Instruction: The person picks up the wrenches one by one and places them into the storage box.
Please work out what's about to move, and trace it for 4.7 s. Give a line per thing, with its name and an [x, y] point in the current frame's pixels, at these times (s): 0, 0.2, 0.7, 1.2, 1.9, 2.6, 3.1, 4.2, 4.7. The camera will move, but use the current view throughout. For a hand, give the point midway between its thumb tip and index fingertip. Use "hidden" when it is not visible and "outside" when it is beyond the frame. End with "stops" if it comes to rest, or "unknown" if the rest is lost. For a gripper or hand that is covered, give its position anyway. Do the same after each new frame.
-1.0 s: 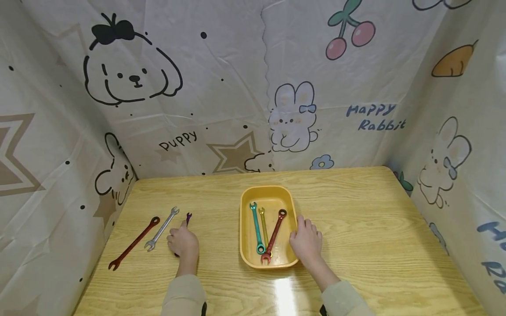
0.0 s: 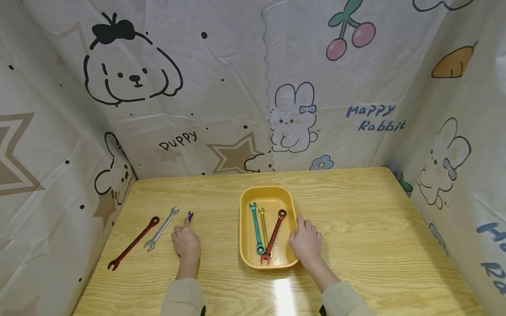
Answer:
purple wrench: [185, 233] [188, 231] [201, 219] [217, 212] [236, 208] [251, 208] [259, 213] [264, 226] [265, 227]
left hand: [190, 223] [193, 222] [204, 211] [220, 204] [240, 200] [255, 200] [261, 204] [267, 216] [269, 217]

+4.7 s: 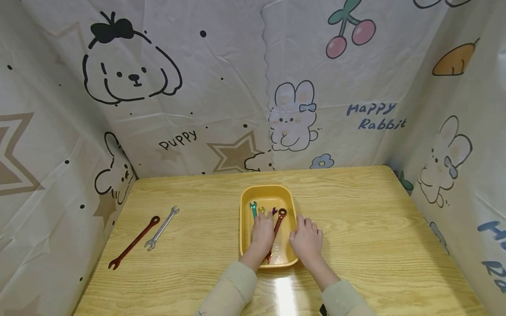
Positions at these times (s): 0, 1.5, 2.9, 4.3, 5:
left hand: [269, 216] [270, 218] [267, 210] [224, 206] [201, 208]

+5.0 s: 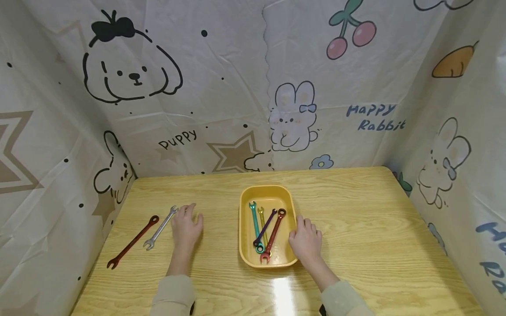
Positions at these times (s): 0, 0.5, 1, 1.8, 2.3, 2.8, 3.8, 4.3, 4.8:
left hand: [200, 208] [190, 211] [181, 213] [174, 216] stops

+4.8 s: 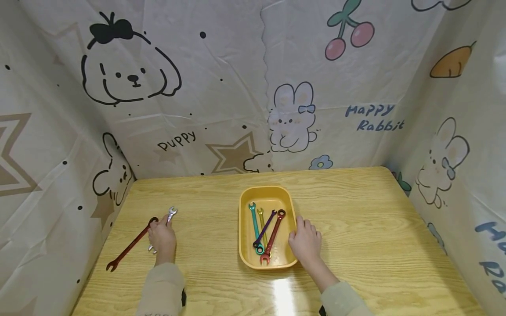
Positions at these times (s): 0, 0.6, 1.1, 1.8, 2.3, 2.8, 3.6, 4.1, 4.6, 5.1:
silver wrench: [163, 230] [168, 227] [179, 224] [195, 216] [210, 210] [222, 207] [244, 202] [252, 207] [256, 209] [258, 213]
left hand: [171, 217] [177, 215] [187, 211] [202, 202] [217, 197] [229, 194] [250, 192] [259, 195] [264, 197] [265, 201]

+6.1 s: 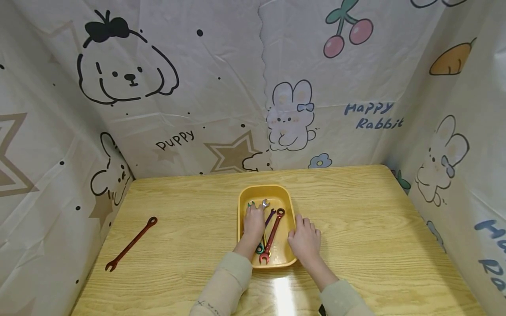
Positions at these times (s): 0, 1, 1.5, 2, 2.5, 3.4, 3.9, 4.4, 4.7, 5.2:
left hand: [262, 209] [262, 209] [262, 209] [263, 207] [259, 205] [238, 204] [220, 207] [202, 208] [191, 210] [177, 213]

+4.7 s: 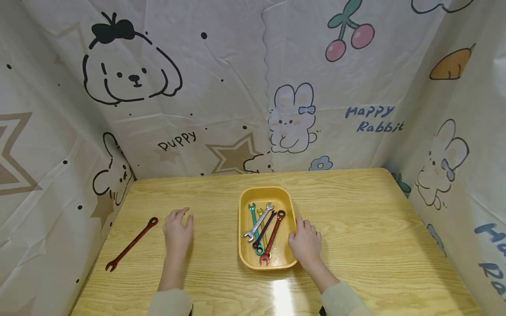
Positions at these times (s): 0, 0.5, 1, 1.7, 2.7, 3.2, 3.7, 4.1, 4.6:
left hand: [193, 211] [178, 214] [164, 218] [154, 222] [150, 226] [148, 229] stops

